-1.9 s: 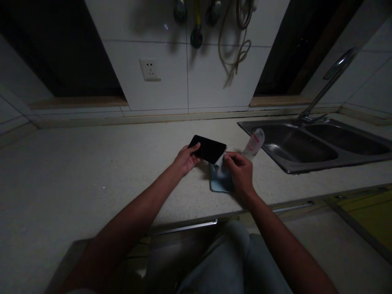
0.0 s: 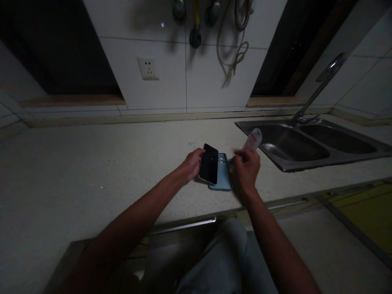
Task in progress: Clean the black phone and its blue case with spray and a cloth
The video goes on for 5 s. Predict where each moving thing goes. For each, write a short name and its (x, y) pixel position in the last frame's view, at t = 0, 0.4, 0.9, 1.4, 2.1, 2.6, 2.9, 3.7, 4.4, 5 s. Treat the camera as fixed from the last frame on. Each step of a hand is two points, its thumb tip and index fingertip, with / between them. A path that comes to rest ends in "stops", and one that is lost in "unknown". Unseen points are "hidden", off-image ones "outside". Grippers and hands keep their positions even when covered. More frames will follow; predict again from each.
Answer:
black phone: (209, 164) (211, 166) (212, 168) (214, 169) (207, 168) (207, 168) (207, 167) (205, 158) (202, 162) (199, 165)
blue phone case: (222, 173) (222, 173) (222, 173) (215, 175) (210, 172) (207, 171) (207, 170) hidden hidden hidden
left hand: (206, 151)/(207, 154) (207, 158)/(208, 155) (212, 162)/(210, 149) (212, 167)/(206, 156) (200, 160)/(195, 161) (199, 160)/(197, 153) (199, 159)/(196, 151) (200, 151)/(197, 148) (196, 151)/(193, 148) (189, 152)/(187, 156)
right hand: (238, 157)/(235, 155) (231, 158)/(227, 156) (222, 161)/(221, 160) (220, 162)/(219, 164) (214, 167)/(213, 160) (212, 172)/(213, 162) (211, 172)/(213, 159) unknown

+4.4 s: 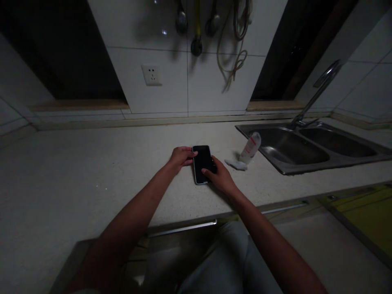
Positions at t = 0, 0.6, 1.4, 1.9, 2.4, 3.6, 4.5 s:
left hand: (198, 153)/(194, 150) (190, 154)/(189, 159) (184, 152)/(183, 155) (203, 157)/(191, 161) (205, 160)/(201, 160) (189, 140)/(207, 147) (182, 141)/(206, 147)
right hand: (203, 170)/(207, 156) (207, 166)/(206, 162) (220, 166)/(219, 169) (218, 169)/(216, 171) (212, 172)/(211, 172) (212, 169)/(208, 170) (212, 162)/(212, 172)

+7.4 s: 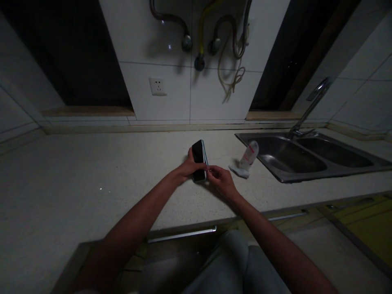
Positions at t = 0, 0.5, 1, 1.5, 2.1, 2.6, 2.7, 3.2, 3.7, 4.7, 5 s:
black phone: (199, 160) (196, 158) (192, 164) (193, 166) (194, 169) (194, 163) (193, 164) (185, 160) (182, 164) (180, 163) (179, 166)
blue phone case: (205, 159) (198, 157) (193, 158) (193, 157) (198, 161) (205, 161) (206, 162) (210, 161) (204, 162) (203, 166) (203, 169)
left hand: (208, 168)/(196, 147) (202, 168)/(195, 146) (193, 164)/(191, 159) unknown
right hand: (206, 173)/(203, 170) (202, 174)/(199, 166) (196, 171)/(194, 169) (198, 175)/(192, 166) (199, 180)/(193, 164) (206, 168)/(206, 156) (210, 167)/(207, 159) (219, 164)/(217, 160) (214, 168)/(212, 167) (210, 174)/(208, 167) (210, 177)/(207, 166)

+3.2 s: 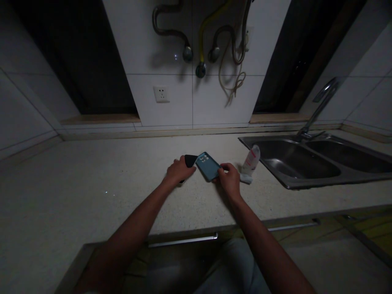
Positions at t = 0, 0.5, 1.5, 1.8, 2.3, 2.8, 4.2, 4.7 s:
black phone: (186, 165) (182, 168) (181, 168) (180, 171) (175, 172) stops
blue phone case: (208, 166) (203, 167) (202, 171) (202, 174) (200, 173) (195, 172) stops
clear cleaner bottle with pink label: (251, 160) (251, 160) (251, 160) (251, 160) (251, 160) (251, 160) (230, 173) (230, 176)
left hand: (195, 167)/(185, 160) (193, 167)/(181, 161) (189, 167)/(179, 162) (190, 166)/(177, 164) (206, 177)/(207, 172) (200, 173)/(198, 173) (229, 181)/(224, 178) (232, 193)/(229, 178)
right hand: (220, 169)/(218, 165) (216, 173)/(214, 172) (211, 179)/(209, 171) (211, 181)/(209, 171) (210, 180)/(206, 174) (264, 167)/(271, 163) (235, 165)/(227, 165) (235, 161)/(228, 167)

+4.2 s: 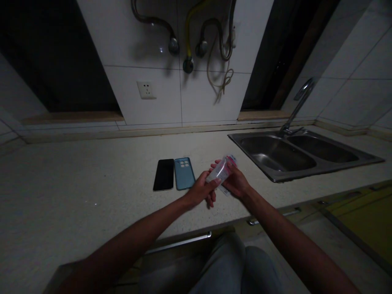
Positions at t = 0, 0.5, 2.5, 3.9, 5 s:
white cleaning cloth: (225, 189) (225, 189) (207, 179) (216, 191) (206, 190)
clear cleaner bottle with pink label: (221, 171) (221, 174) (246, 166) (230, 167) (246, 166)
left hand: (221, 180)/(216, 177) (224, 192)/(220, 176) (204, 165)/(211, 168) (211, 172)/(221, 173) (213, 174)/(219, 179)
right hand: (226, 163)/(218, 163) (226, 159)/(219, 165) (259, 158)/(251, 159) (228, 164)/(228, 161) (255, 156)/(250, 158)

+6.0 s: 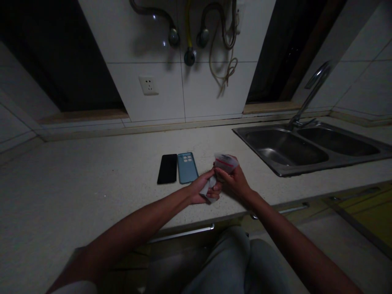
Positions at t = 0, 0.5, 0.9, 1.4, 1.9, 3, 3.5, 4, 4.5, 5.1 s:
blue phone case: (187, 167) (187, 167) (187, 167) (187, 167) (187, 167) (195, 173) (207, 181) (206, 179) (204, 178) (203, 182)
white cleaning cloth: (208, 189) (209, 187) (208, 179) (203, 176) (205, 174) (217, 173) (217, 176) (214, 170) (214, 168) hidden
clear cleaner bottle with pink label: (225, 166) (242, 161) (248, 156) stops
left hand: (217, 169)/(219, 179) (218, 168)/(225, 181) (209, 170)/(216, 165) (207, 170)/(206, 158) (208, 168)/(206, 156) (190, 166)/(188, 169) (205, 168)/(204, 168) (204, 161)/(211, 167) (196, 155)/(210, 161) (196, 155)/(205, 163)
right hand: (216, 172)/(220, 159) (231, 160)/(238, 154) (237, 157)/(250, 152) (209, 182)/(209, 170) (211, 176)/(208, 176) (224, 161)/(224, 167) (217, 168)/(219, 174) (216, 168)/(217, 175) (222, 159)/(219, 161) (197, 169)/(191, 167)

